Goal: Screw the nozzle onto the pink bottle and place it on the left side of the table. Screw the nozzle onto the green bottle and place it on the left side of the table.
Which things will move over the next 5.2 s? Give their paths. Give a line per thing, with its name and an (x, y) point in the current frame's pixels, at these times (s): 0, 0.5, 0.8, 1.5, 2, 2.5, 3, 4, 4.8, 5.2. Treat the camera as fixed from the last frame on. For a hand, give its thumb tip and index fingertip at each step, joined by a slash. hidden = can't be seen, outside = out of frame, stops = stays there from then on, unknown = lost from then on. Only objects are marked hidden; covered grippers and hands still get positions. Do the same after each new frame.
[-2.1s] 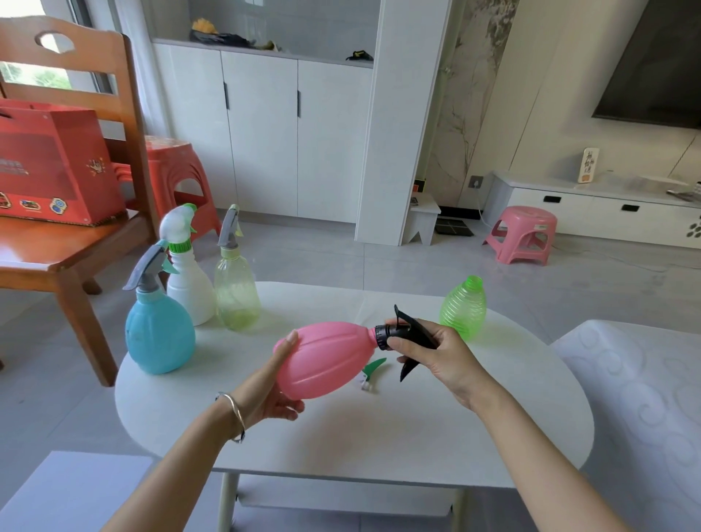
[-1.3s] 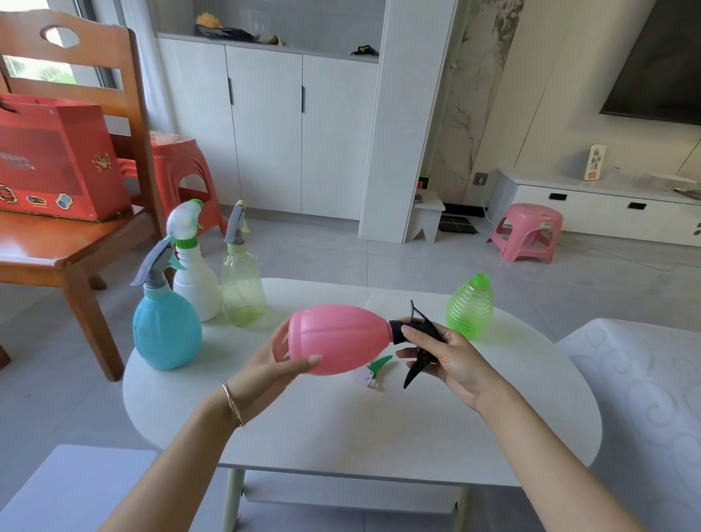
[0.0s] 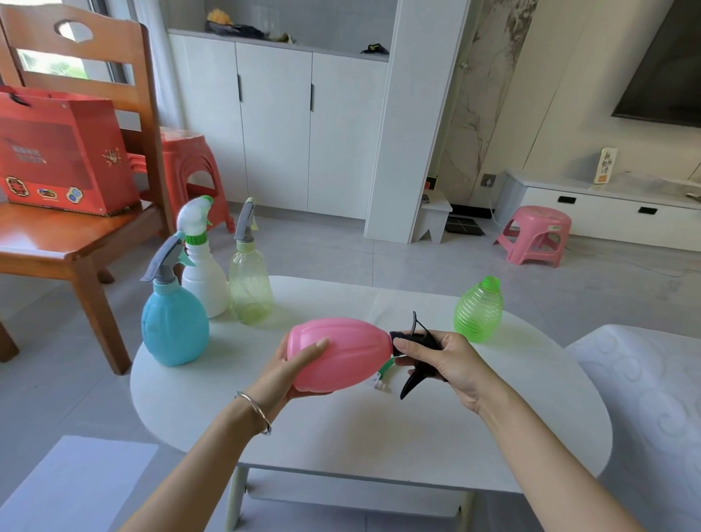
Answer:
pink spray bottle: (337, 354) (329, 339) (313, 325) (271, 348) (260, 346) (239, 338) (231, 335) stops
black spray nozzle: (417, 348) (410, 328) (379, 293) (269, 280) (261, 282) (234, 273) (224, 271) stops
green ribbed bottle: (479, 310) (479, 310) (479, 310) (479, 310) (479, 310) (479, 310) (479, 310) (479, 310) (480, 310) (454, 296)
left hand: (331, 345)/(325, 327) (319, 331)/(309, 311) (313, 323)/(287, 308) (280, 379)/(256, 325) (252, 364)/(226, 309) (191, 333)/(142, 299) (187, 329)/(149, 297) (308, 317)/(289, 274) (408, 357)/(386, 321) (412, 338)/(384, 303)
right hand: (397, 347)/(390, 339) (385, 326)/(393, 313) (350, 313)/(348, 328) (255, 341)/(267, 307) (245, 345)/(267, 312) (228, 341)/(242, 303) (215, 346)/(239, 302) (350, 313)/(370, 279) (460, 314)/(502, 299) (440, 294)/(461, 284)

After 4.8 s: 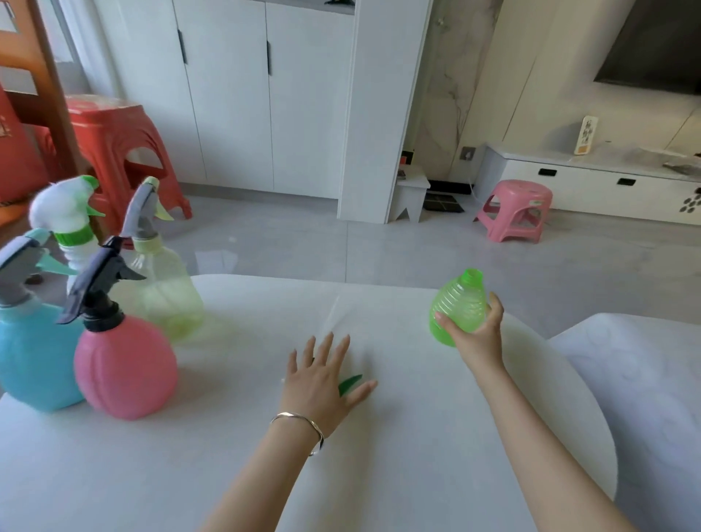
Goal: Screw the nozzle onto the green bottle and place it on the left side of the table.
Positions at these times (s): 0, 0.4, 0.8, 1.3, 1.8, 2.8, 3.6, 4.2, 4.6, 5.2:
green ribbed bottle: (459, 308) (426, 297) (296, 328) (244, 329) (266, 343) (298, 372) (305, 394) (294, 390) (289, 385) (292, 384)
white and green spray nozzle: (346, 386) (346, 386) (346, 386) (328, 364) (465, 312) (418, 341) (412, 362) (404, 357) (398, 368) (400, 367)
left hand: (371, 377)/(345, 330) (373, 359)/(340, 310) (274, 328)/(287, 321) (221, 324)/(233, 322) (235, 336)/(252, 333) (262, 348)/(295, 364) (267, 350)/(285, 336) (259, 357)/(273, 328) (259, 353)/(265, 323) (267, 376)/(268, 323)
right hand: (435, 314)/(485, 293) (408, 297)/(435, 282) (320, 352)/(331, 321) (315, 391)/(319, 354) (484, 315)/(468, 326) (386, 365)/(387, 331) (382, 373)/(378, 355) (371, 364)/(371, 355) (367, 374)/(367, 365) (370, 370)/(368, 364)

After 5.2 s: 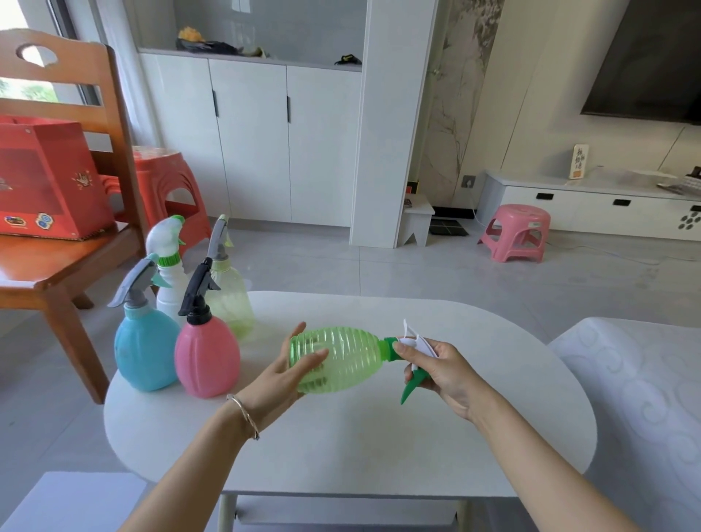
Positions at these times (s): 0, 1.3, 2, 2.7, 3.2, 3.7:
green ribbed bottle: (336, 359) (343, 364) (342, 349) (346, 349) (339, 368) (185, 328)
white and green spray nozzle: (414, 352) (418, 355) (418, 342) (423, 348) (416, 337) (168, 213)
left hand: (322, 348)/(314, 319) (335, 345)/(331, 330) (330, 329)/(328, 310) (346, 346)/(332, 317) (331, 361)/(336, 337) (215, 367)/(181, 290)
right hand: (393, 347)/(390, 346) (393, 347)/(394, 350) (398, 335)/(394, 338) (397, 342)/(396, 343) (390, 341)/(395, 332) (218, 308)/(234, 276)

